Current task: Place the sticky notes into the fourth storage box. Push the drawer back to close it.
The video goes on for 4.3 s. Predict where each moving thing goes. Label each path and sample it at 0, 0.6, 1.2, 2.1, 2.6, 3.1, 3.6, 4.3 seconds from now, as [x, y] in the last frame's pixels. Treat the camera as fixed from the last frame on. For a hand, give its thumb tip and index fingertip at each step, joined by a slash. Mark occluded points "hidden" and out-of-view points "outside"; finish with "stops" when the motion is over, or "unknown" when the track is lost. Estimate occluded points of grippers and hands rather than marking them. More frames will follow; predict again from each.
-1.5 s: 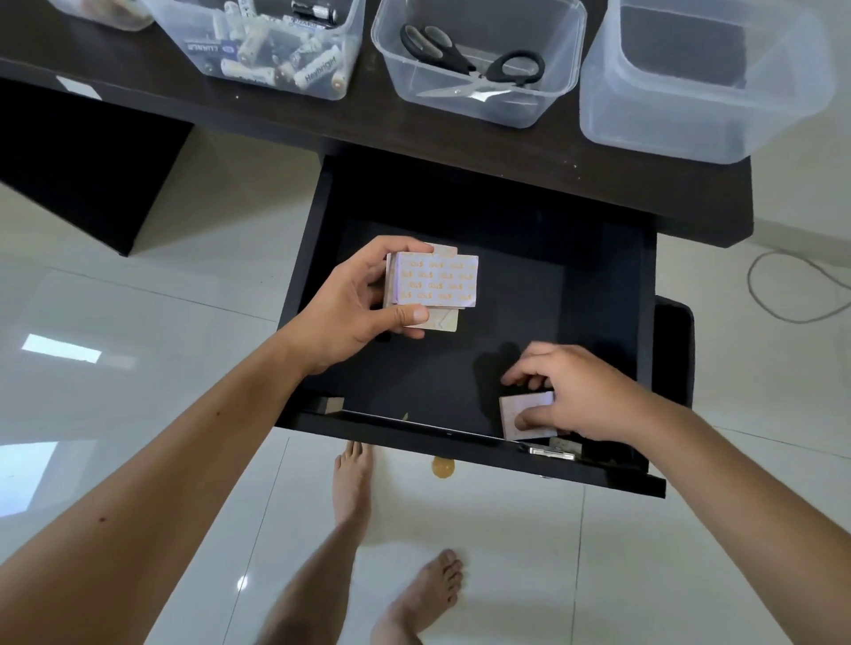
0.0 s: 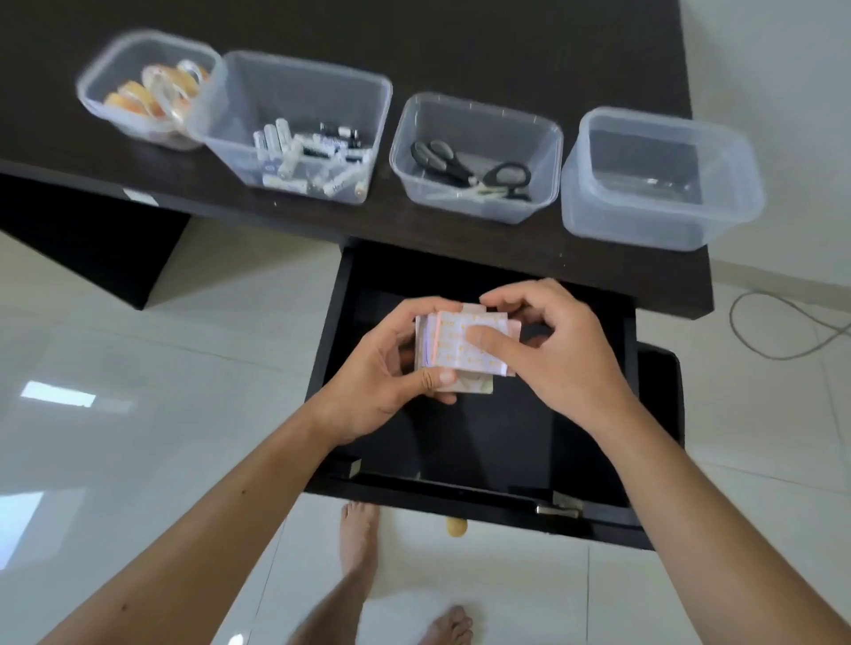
stack of pastel sticky notes: [455, 352] [653, 186] [713, 108] [642, 179] stops
pink sticky note pad: [476, 343] [677, 159] [732, 107] [648, 165] [655, 158] stops
black desk drawer: [476, 406] [476, 406] [476, 406] [476, 406] [476, 406] [476, 406] [475, 381] [482, 309]
left hand: [451, 376]/[453, 314] [655, 153]/[631, 88] [698, 107]/[688, 77] [619, 163]/[614, 163] [636, 104]/[629, 69] [487, 362]/[481, 339] [397, 510]/[396, 477] [412, 340]/[401, 273]
right hand: [474, 332]/[482, 303] [687, 153]/[689, 138] [739, 92]/[737, 83] [655, 148]/[664, 158] [737, 111]/[768, 80] [589, 378]/[610, 334] [536, 538]/[544, 501] [547, 363]/[573, 325]

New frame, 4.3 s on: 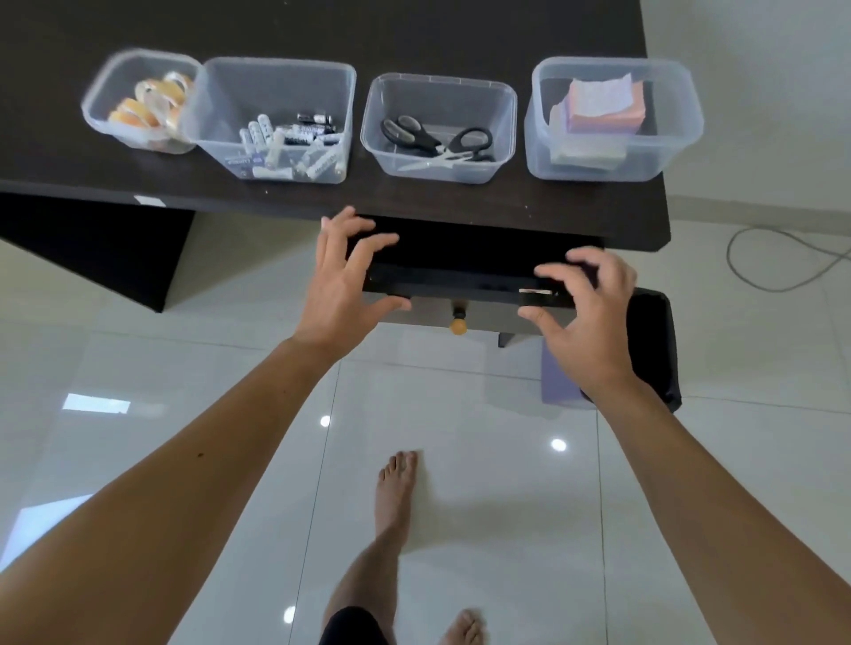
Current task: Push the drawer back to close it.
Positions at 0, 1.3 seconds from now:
left hand: [401, 300]/[384, 241] [402, 215]/[387, 206]
right hand: [524, 307]/[544, 270] [534, 221]/[556, 212]

